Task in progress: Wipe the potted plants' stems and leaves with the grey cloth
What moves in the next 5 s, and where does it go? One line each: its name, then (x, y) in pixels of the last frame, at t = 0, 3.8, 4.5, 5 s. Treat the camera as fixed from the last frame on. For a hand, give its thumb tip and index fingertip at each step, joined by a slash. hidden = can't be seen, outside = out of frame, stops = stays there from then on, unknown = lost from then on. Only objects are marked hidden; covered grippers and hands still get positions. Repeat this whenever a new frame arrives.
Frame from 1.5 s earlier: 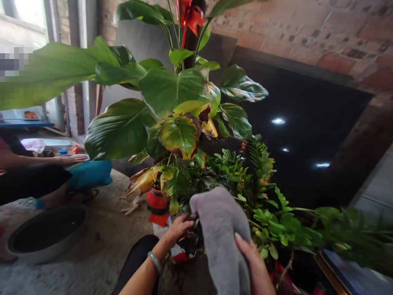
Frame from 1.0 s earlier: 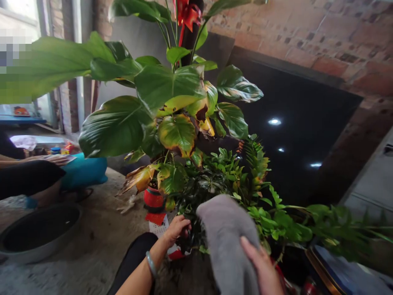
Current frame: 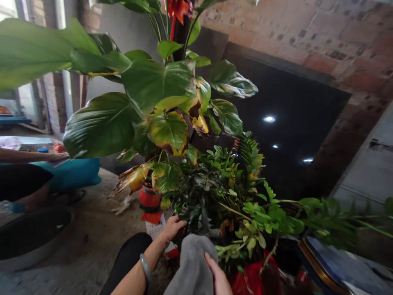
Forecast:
grey cloth: (195, 266) (207, 235) (224, 238) (235, 222)
left hand: (189, 221)/(185, 224) (186, 228)/(190, 224) stops
right hand: (210, 246)/(205, 251) (214, 222)/(213, 221) (236, 226)/(230, 230) (245, 217)/(240, 217)

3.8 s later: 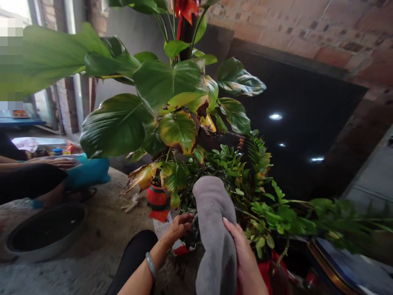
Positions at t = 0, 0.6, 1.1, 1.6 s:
grey cloth: (216, 234) (233, 238) (244, 222) (202, 267)
left hand: (193, 226)/(197, 222) (195, 227)/(201, 222) (195, 229)/(199, 221) (190, 219)/(192, 223)
right hand: (224, 221)/(221, 220) (245, 226)/(239, 229) (255, 217)/(249, 217) (213, 264)/(207, 264)

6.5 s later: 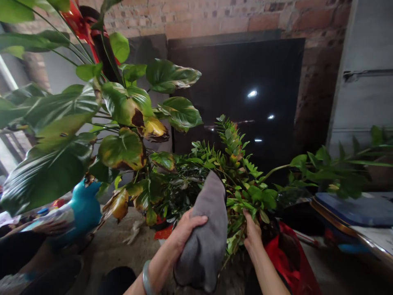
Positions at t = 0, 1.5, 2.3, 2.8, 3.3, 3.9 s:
grey cloth: (205, 234) (200, 255) (205, 253) (200, 258) (201, 255) (201, 258)
left hand: (205, 222)/(206, 213) (206, 239)/(207, 228) (204, 243)/(209, 226) (201, 247)/(205, 231) (197, 248)/(202, 231) (195, 262)/(200, 241)

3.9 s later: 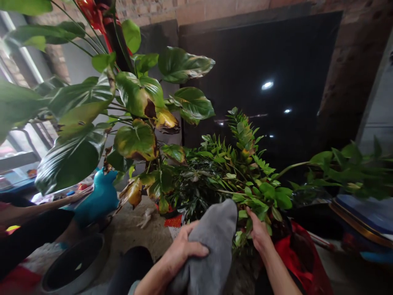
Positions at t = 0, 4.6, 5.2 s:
grey cloth: (211, 247) (174, 245) (181, 231)
left hand: (206, 251)/(211, 232) (177, 237)/(174, 223) (180, 226)/(178, 207)
right hand: (244, 206)/(246, 208) (235, 211)/(236, 213) (234, 211)/(237, 212)

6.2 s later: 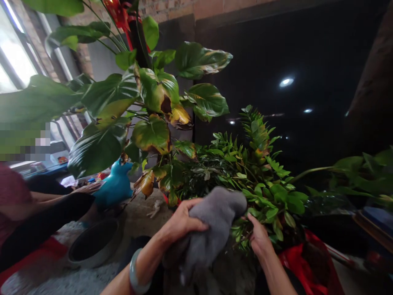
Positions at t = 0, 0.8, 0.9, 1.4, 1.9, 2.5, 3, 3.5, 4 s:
grey cloth: (210, 229) (211, 207) (209, 231) (207, 222) (208, 211) (207, 228) (205, 226) (212, 219) (207, 217)
left hand: (207, 227)/(212, 209) (215, 207)/(216, 194) (212, 228)/(218, 218) (211, 218)/(214, 207) (211, 212)/(214, 199) (212, 227)/(215, 214) (211, 226)/(214, 210) (216, 222)/(221, 205) (211, 216)/(214, 199)

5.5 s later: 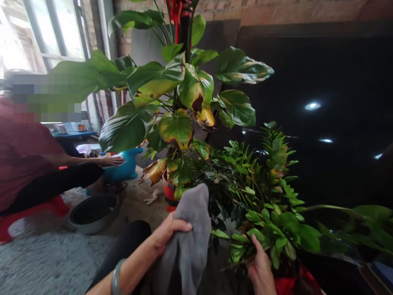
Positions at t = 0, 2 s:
grey cloth: (187, 239) (194, 229)
left hand: (189, 229)/(191, 216) (195, 216)/(198, 218)

